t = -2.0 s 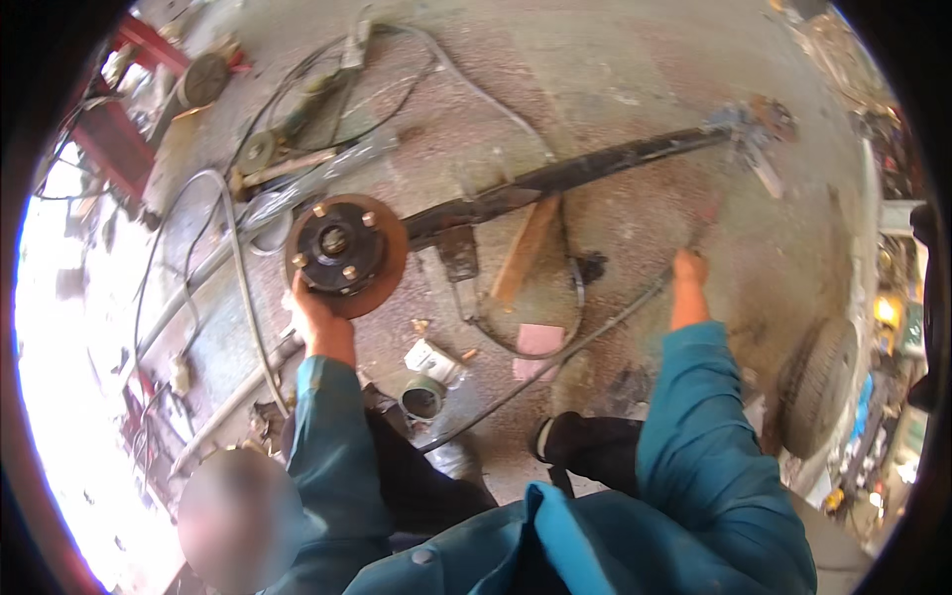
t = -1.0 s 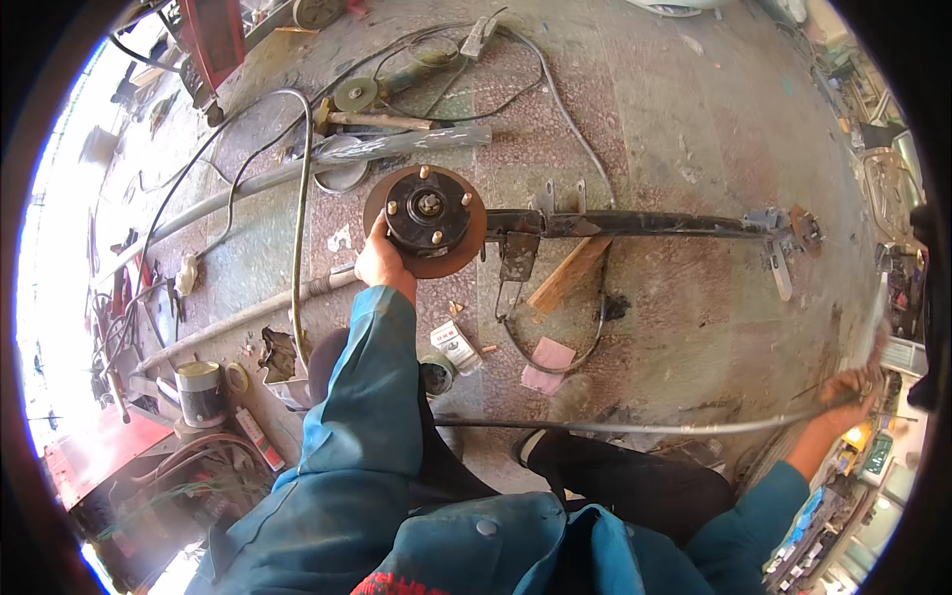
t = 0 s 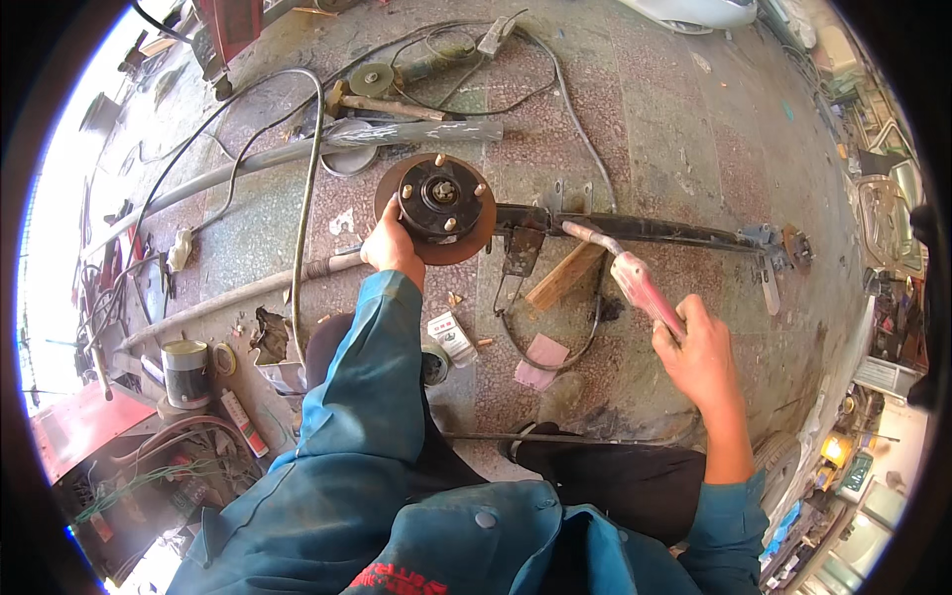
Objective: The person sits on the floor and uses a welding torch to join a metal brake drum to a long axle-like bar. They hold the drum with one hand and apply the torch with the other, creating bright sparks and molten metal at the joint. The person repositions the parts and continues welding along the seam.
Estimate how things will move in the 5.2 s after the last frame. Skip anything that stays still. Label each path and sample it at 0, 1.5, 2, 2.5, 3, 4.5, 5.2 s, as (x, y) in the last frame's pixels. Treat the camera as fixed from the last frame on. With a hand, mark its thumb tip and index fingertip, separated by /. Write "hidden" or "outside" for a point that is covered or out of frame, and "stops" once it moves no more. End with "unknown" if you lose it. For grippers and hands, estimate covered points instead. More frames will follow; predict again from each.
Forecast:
pink-handled welding torch: (637, 280) (609, 278) (623, 265) (616, 281) (617, 274) (609, 267) (608, 268)
right hand: (661, 327)/(683, 323) (625, 301)/(628, 287) (631, 293)/(634, 287) (630, 310)/(636, 303) (628, 302)/(631, 294) (621, 293)/(629, 284) (619, 294)/(627, 284)

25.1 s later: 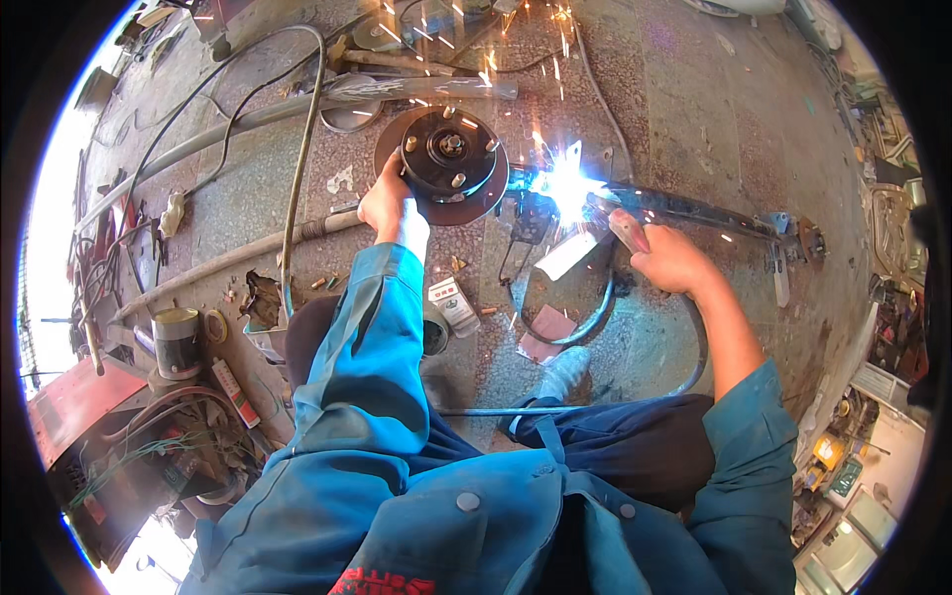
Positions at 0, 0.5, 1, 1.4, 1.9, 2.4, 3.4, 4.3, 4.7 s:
left hand: (405, 151)/(401, 143) (403, 147)/(414, 158) (409, 155)/(406, 164) (410, 159)/(408, 149) (412, 161)/(405, 154) (409, 160)/(414, 150) (404, 156)/(408, 154) stops

